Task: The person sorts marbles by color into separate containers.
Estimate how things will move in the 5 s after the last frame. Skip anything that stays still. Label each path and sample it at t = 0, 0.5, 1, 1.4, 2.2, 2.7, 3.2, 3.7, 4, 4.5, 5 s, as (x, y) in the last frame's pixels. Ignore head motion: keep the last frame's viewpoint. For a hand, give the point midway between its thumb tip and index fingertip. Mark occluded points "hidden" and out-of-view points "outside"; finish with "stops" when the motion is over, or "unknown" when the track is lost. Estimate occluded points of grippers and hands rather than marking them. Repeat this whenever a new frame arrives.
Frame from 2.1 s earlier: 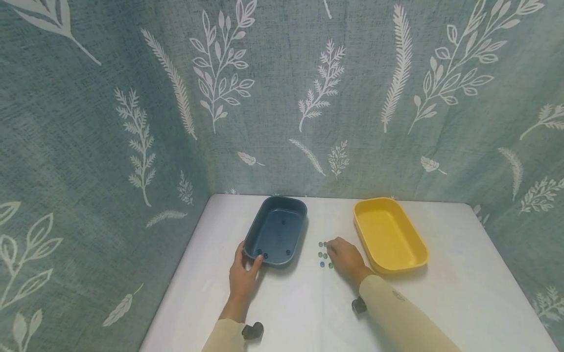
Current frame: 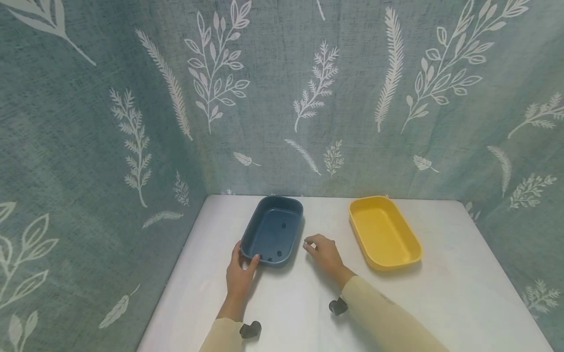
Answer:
blue glass marble: (306, 243) (297, 246) (289, 252) (284, 256) hidden hidden hidden hidden hidden hidden hidden
right hand: (297, 242) (289, 245) (281, 250) (277, 253) (277, 257) (278, 256) (290, 251) (318, 243) (311, 251) (310, 261) (310, 258)

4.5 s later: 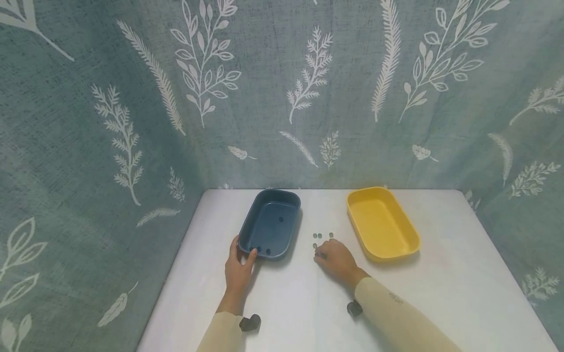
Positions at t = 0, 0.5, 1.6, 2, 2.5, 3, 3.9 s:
blue glass marble: (317, 256) hidden (316, 250) (315, 249) (314, 243) (308, 238) (297, 227)
right hand: (308, 254) (307, 252) (308, 248) (306, 248) (306, 240) (300, 235) (289, 226)

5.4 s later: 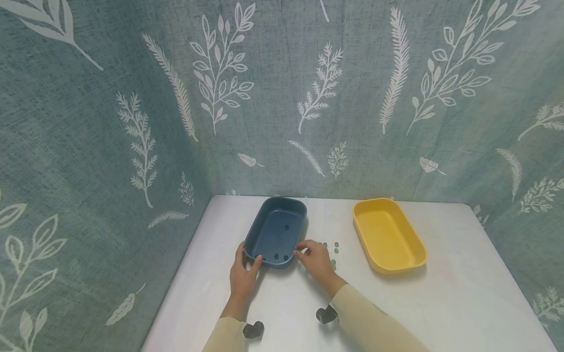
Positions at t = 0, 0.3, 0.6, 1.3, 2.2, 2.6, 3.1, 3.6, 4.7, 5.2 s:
right hand: (287, 248) (285, 250) (283, 252) (281, 254) (289, 254) (300, 249) (314, 242) (316, 242) stops

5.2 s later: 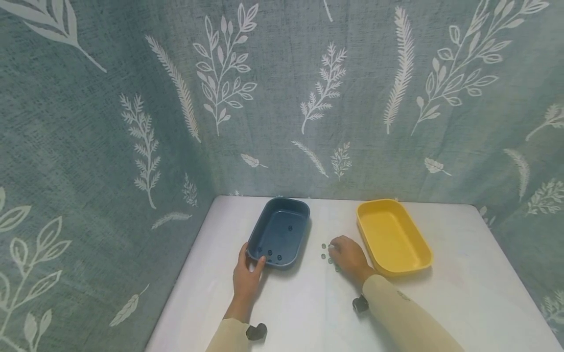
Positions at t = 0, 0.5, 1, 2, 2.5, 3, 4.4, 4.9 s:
blue glass marble: (330, 245) (333, 246) (334, 245) (324, 246) (318, 248) (312, 247) (300, 250) (294, 254)
right hand: (323, 244) (325, 245) (326, 244) (317, 245) (311, 247) (304, 246) (291, 248) (287, 252)

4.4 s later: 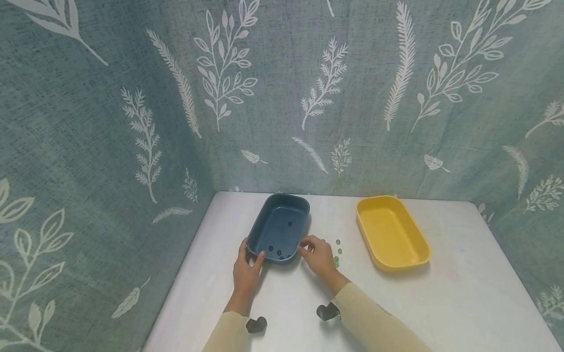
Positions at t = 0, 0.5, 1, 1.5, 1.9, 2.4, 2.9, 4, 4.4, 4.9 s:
blue glass marble: (300, 245) (294, 249) (290, 253) (288, 255) hidden hidden hidden hidden hidden hidden
right hand: (291, 244) (287, 247) (282, 251) (281, 254) (281, 254) (282, 255) (284, 255) (362, 260) (403, 260) (418, 254)

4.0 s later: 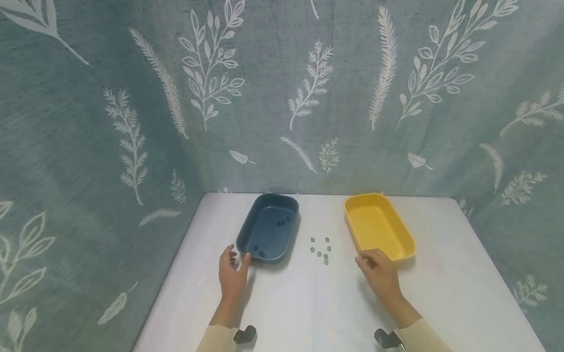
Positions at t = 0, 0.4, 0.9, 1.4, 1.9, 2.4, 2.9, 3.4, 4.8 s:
green glass marble: (312, 249) (312, 249) (312, 249) (312, 249) (312, 249) (312, 249) (312, 247) (313, 247) (352, 241)
left hand: (235, 247) (245, 244) (278, 255) (299, 266) (309, 255) (305, 245) (306, 243) (308, 242) (344, 240)
right hand: (350, 256) (389, 256) (403, 249) (398, 250) stops

